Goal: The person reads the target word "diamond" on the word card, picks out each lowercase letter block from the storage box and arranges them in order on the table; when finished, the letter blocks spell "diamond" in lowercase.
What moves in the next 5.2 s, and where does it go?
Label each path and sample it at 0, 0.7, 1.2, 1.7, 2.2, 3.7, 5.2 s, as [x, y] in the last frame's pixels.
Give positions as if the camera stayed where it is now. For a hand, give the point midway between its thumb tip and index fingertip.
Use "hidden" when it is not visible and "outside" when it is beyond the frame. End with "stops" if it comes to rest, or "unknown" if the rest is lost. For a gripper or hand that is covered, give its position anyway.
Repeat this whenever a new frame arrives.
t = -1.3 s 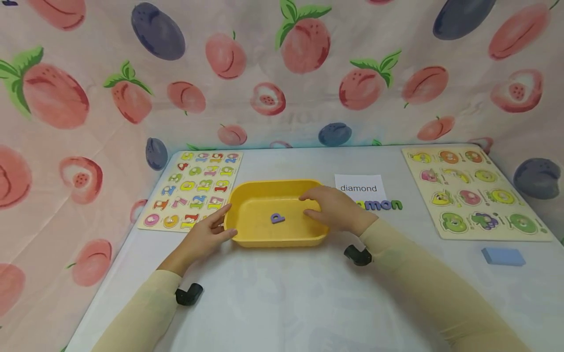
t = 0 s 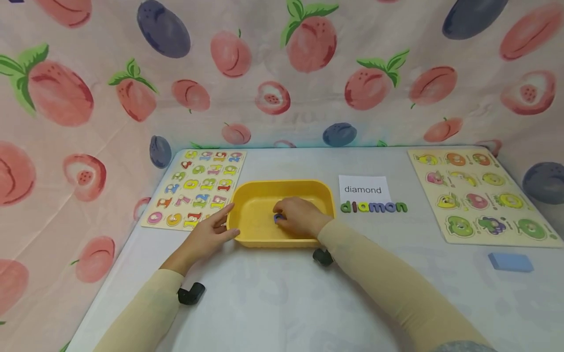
purple letter d block: [279, 218] [280, 218] [282, 217] [284, 210] [283, 216] [336, 198] [413, 205]
right hand: [276, 217] [276, 219] [278, 218] [284, 213] [282, 215] [337, 198] [413, 204]

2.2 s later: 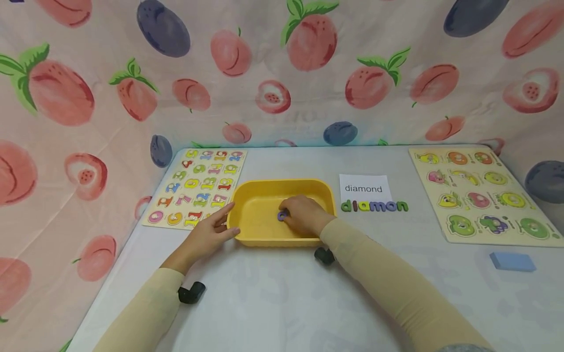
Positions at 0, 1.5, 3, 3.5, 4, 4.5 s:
purple letter d block: [283, 215] [336, 198] [414, 205] stops
right hand: [282, 215] [337, 197] [414, 203] stops

